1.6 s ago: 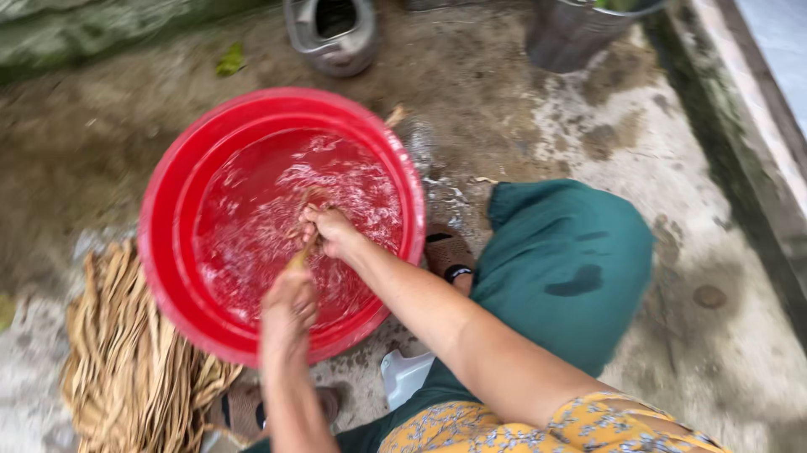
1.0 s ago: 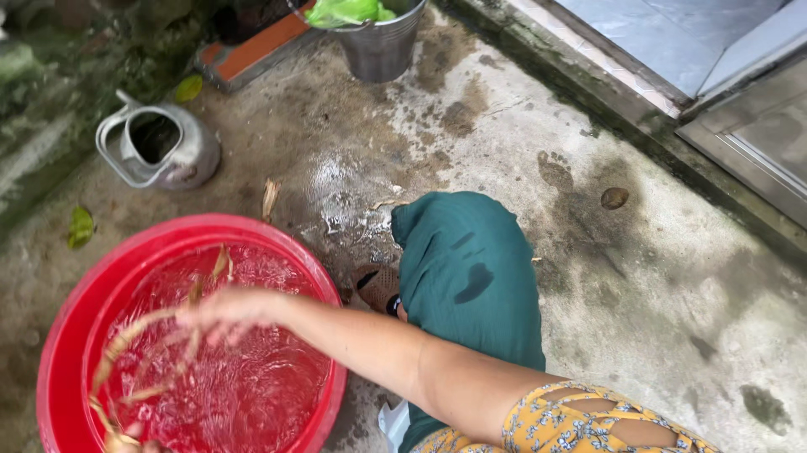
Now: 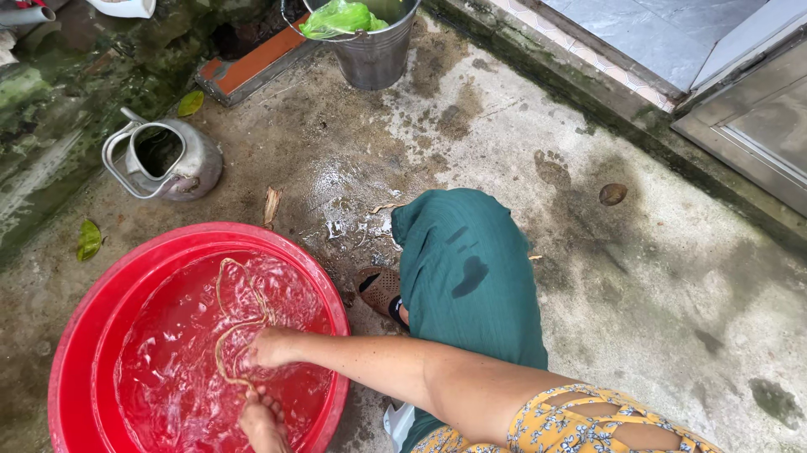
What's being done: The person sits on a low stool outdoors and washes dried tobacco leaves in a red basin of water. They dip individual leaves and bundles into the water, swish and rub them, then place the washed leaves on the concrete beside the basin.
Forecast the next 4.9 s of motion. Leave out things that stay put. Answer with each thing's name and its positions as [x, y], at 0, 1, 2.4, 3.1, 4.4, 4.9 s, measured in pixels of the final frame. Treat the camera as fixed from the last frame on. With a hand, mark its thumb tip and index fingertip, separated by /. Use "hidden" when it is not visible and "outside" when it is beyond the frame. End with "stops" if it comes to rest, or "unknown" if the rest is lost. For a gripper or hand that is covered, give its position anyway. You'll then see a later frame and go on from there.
thin bunch of wet tobacco leaves: [233, 331] [251, 360] [263, 356] [180, 399] [221, 395] [220, 416]
left hand: [248, 387]/[264, 386] outside [265, 378]/[282, 388] outside [204, 441]/[216, 434] [174, 452]/[184, 439]
right hand: [238, 365]/[267, 369] [242, 316]/[237, 318] [246, 348]/[247, 358] [260, 286]/[247, 285] [226, 270]/[213, 277] [202, 277]/[200, 285]

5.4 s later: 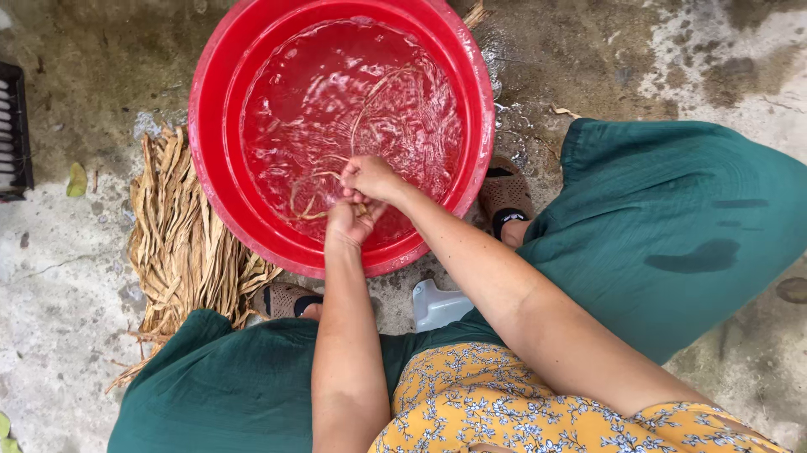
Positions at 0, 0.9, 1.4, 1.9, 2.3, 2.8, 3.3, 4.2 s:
long forked tobacco leaf strand: [565, 112] [565, 112] [565, 112] [634, 192] [639, 131] [665, 29] [631, 94] [632, 86]
left hand: [353, 181]/[363, 187] [357, 190]/[365, 182] [341, 193]/[350, 197] [351, 204]/[364, 203] [346, 197]/[356, 199] [341, 197]/[351, 197] [340, 202]/[350, 202] [342, 204]/[352, 205]
right hand: [348, 178]/[346, 182] [542, 45]/[538, 52] [637, 206]/[639, 211] [634, 213]/[635, 218] [652, 138]/[646, 140] [728, 36]/[721, 43] [659, 140]/[668, 143] [712, 101]/[713, 101]

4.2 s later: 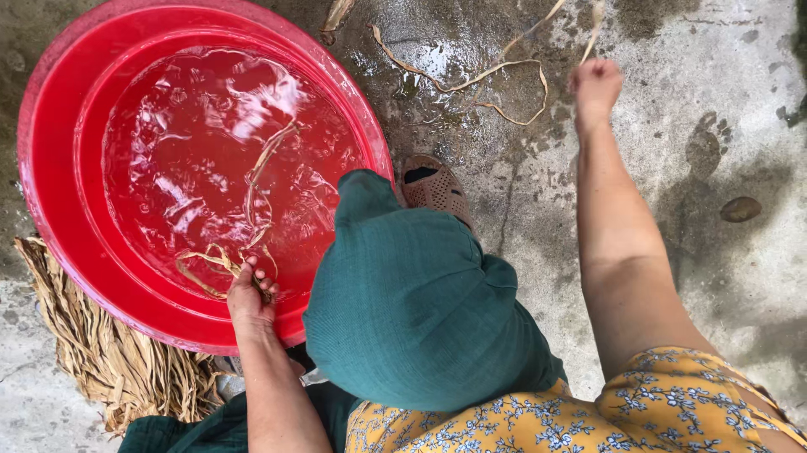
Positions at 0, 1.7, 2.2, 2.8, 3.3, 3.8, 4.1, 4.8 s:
thin bunch of wet tobacco leaves: [252, 239] [238, 225] [121, 213] [205, 246] [179, 272] [172, 280] [198, 284] [183, 290]
long forked tobacco leaf strand: [504, 60] hidden [566, 32] [535, 29] [514, 26] stops
left hand: [243, 262]/[255, 259] [219, 242]/[232, 238] [89, 265]/[108, 255] [263, 230]/[278, 224] [256, 231]/[272, 225] [238, 236]/[256, 225] [298, 225]/[312, 226] [256, 209]/[273, 201]

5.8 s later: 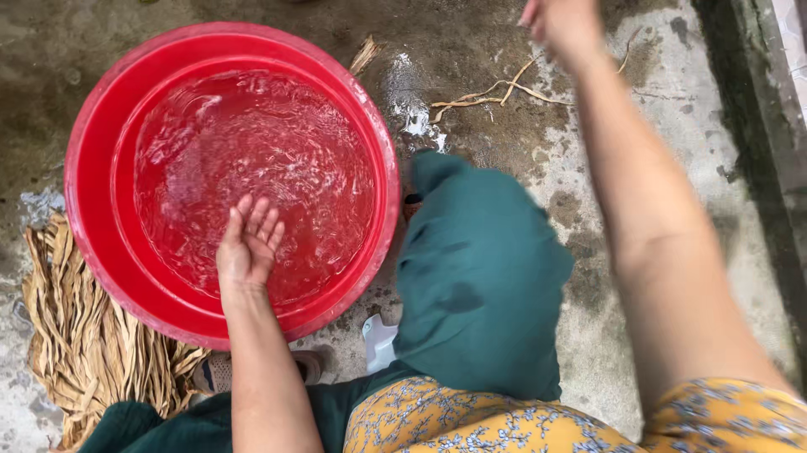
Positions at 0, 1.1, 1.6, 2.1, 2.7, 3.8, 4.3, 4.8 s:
thin bunch of wet tobacco leaves: hidden [464, 63] [434, 65] [396, 67] stops
thick bundle of dried tobacco leaves: hidden hidden hidden [135, 386] [50, 393] outside outside outside
left hand: [230, 208]/[249, 196] [190, 283]/[197, 271] [1, 416]/outside [118, 413]/[111, 413] [55, 425]/[13, 428] [5, 416]/outside [16, 417]/outside outside
right hand: [528, 18]/[514, 29] [441, 127]/[437, 101] [443, 103]/[429, 81] [424, 86]/[400, 62] [412, 91]/[381, 75] [143, 322]/[92, 301] [48, 365]/outside outside

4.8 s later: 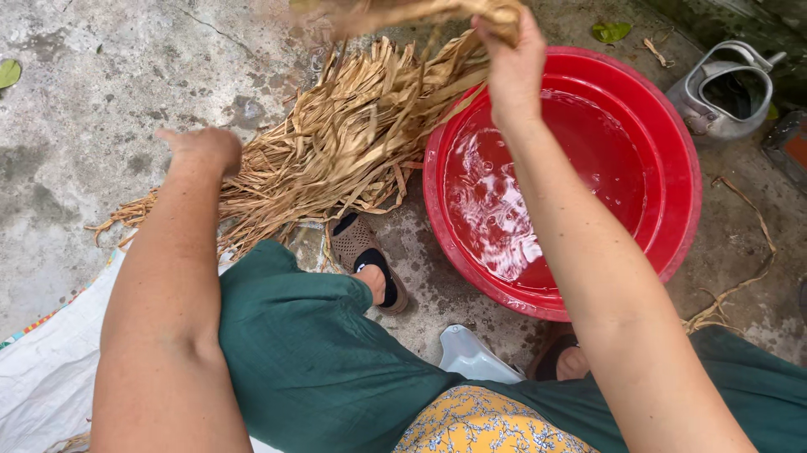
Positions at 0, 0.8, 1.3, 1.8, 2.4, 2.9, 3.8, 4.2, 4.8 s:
thick bundle of dried tobacco leaves: [467, 25] [541, 129] [572, 172] [544, 174] [534, 171] [513, 164] [493, 162] [509, 180] [549, 195]
left hand: [226, 165]/[222, 146] [347, 162]/[349, 129] [450, 179]/[457, 151] [528, 226]/[500, 226] [532, 194]/[542, 210] [518, 196]/[527, 213] [509, 177]/[505, 190] [525, 225]/[499, 210] [530, 189]/[515, 213]

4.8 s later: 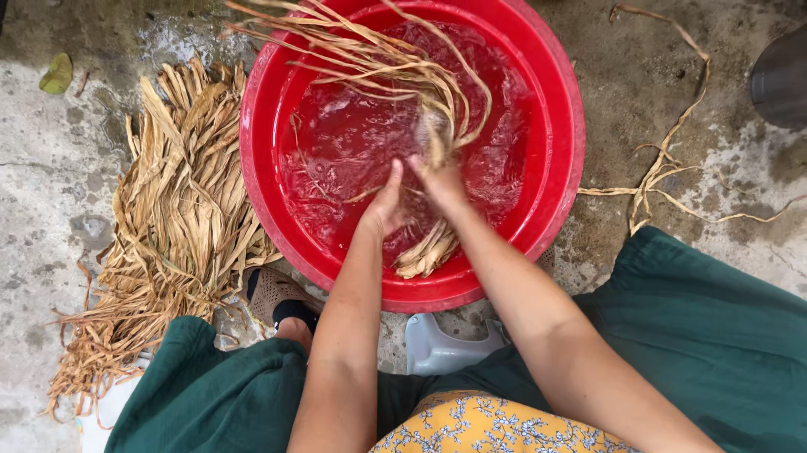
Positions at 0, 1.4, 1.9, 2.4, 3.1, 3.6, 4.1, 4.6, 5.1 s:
thick bundle of dried tobacco leaves: [435, 132] [414, 145] [401, 153] [382, 158] [423, 192] [399, 181] [393, 187] [402, 202] [427, 192]
left hand: [396, 156]/[409, 174] [456, 200]/[452, 206] [380, 148]/[400, 155] [368, 149]/[399, 143] [445, 206]/[439, 208] [369, 145]/[391, 141] [373, 144]/[397, 145] [379, 153]/[399, 155] [422, 135]/[413, 125]
right hand: [410, 159]/[425, 182] [396, 174]/[420, 127] [398, 166]/[405, 182] [376, 155]/[383, 141] [406, 145]/[442, 123] [384, 154]/[390, 141] [383, 156]/[386, 129] [382, 153]/[379, 133] [457, 115]/[435, 136]

